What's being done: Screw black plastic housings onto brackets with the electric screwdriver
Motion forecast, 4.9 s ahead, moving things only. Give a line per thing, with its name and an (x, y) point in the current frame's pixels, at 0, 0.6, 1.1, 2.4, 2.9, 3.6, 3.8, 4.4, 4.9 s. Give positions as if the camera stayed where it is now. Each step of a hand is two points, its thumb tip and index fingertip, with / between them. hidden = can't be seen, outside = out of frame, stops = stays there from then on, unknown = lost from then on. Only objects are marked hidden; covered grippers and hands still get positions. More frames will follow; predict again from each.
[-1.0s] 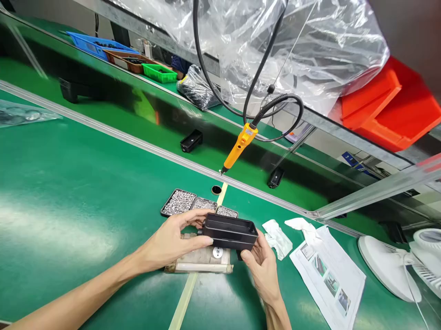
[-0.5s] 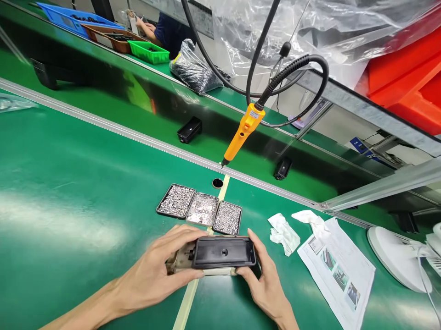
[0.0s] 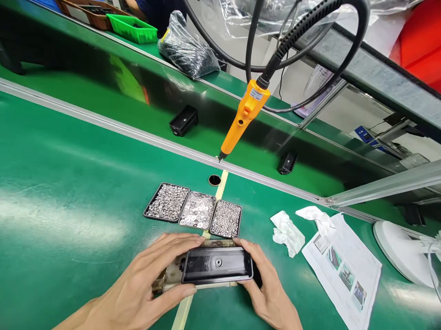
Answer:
orange electric screwdriver: (244, 117) (244, 117) (244, 117) (244, 117) (244, 117) (244, 117) (244, 117) (244, 117) (246, 138)
left hand: (190, 282)/(200, 243) (192, 279)/(202, 244) (190, 276)/(205, 244) (210, 258)/(214, 267) (199, 292)/(216, 269) (173, 202)/(172, 199) (173, 204)/(172, 203) (173, 201)/(177, 208) (172, 201)/(178, 207)
right hand: (242, 276)/(241, 244) (242, 288)/(238, 244) (231, 307)/(238, 245) (255, 255)/(245, 230) (260, 255)/(247, 229) (258, 250)/(247, 229) (257, 247)/(247, 228) (254, 190)/(248, 181) (226, 137)/(239, 125)

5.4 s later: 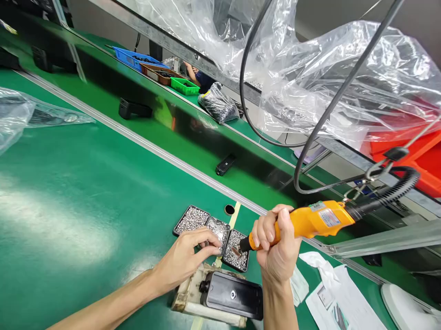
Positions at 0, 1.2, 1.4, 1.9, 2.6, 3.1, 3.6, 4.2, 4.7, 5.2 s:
black plastic housing: (234, 295) (234, 295) (234, 295) (234, 295) (237, 289) stops
orange electric screwdriver: (300, 224) (280, 226) (281, 225) (283, 221) (277, 186) (259, 185) (257, 184) (256, 185) (262, 183) (261, 183)
left hand: (217, 245)/(219, 252) (217, 258)/(227, 249) (219, 257)/(230, 247) (224, 261)/(233, 247) (227, 319)/(235, 287) (226, 297)/(234, 284) (228, 306)/(232, 284) (228, 300)/(231, 284) (230, 311)/(230, 285) (227, 307)/(231, 287)
right hand: (283, 207)/(277, 214) (254, 219)/(251, 218) (254, 219)/(252, 217) (261, 211)/(257, 213) (262, 177)/(262, 181) (246, 176)/(248, 182) (244, 177)/(246, 183) (244, 177)/(245, 183) (250, 176)/(251, 181) (247, 176)/(250, 181)

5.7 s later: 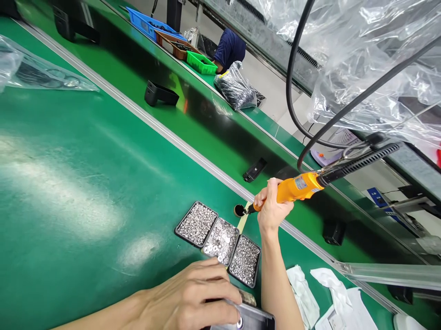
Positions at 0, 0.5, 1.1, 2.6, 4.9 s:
black plastic housing: (245, 320) (244, 320) (238, 323) (231, 321) hidden
orange electric screwdriver: (289, 190) (288, 191) (381, 253) hidden hidden
left hand: outside/(242, 326) outside/(241, 326) outside/(242, 329) outside/(245, 316) unknown
right hand: (272, 179)/(272, 185) (272, 179)/(272, 185) (354, 218)/(332, 219) outside unknown

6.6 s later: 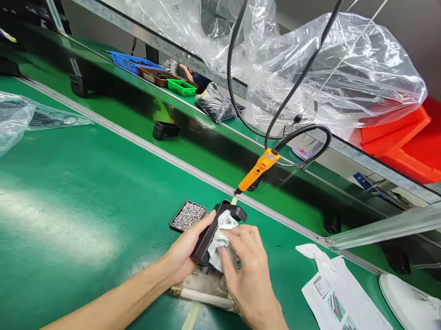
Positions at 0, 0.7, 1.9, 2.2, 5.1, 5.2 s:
black plastic housing: (216, 236) (217, 236) (218, 235) (218, 235) (198, 149) (198, 149)
white wiping cloth: (222, 238) (219, 241) (225, 231) (223, 234) hidden (274, 237)
right hand: (226, 247)/(217, 235) (228, 244)/(220, 250) (228, 238)/(222, 243) (228, 238)/(222, 244) unknown

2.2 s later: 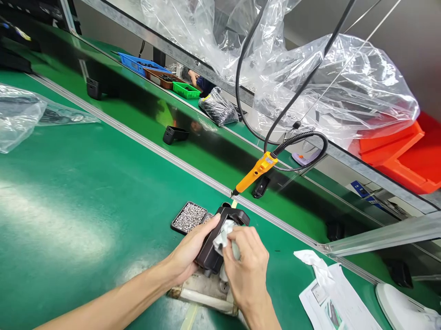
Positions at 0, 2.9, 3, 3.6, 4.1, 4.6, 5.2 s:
black plastic housing: (220, 237) (204, 153) stops
white wiping cloth: (225, 236) hidden (273, 242) (274, 256) stops
black plastic housing: (176, 135) hidden hidden (190, 196) (191, 199) (193, 202) (196, 202)

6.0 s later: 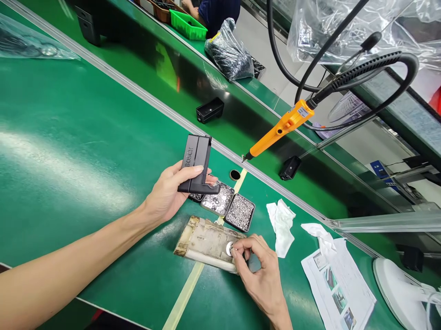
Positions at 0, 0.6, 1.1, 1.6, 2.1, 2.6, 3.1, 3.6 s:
black plastic housing: (197, 165) (197, 166) (205, 175) (215, 189) (244, 214) (240, 248) (231, 250) (232, 250)
left hand: (204, 166)/(207, 165) (204, 167)/(208, 166) (198, 163)/(218, 173) (207, 175)/(224, 175) (229, 213)/(231, 186) (218, 253)/(228, 221) (208, 258)/(224, 227) (209, 253)/(225, 227)
right hand: (237, 249)/(235, 253) (237, 249)/(235, 254) (247, 234)/(243, 233) (219, 221)/(213, 202) (271, 232)/(261, 208) (250, 262)/(266, 232) (245, 269)/(250, 241) (253, 270)/(250, 241)

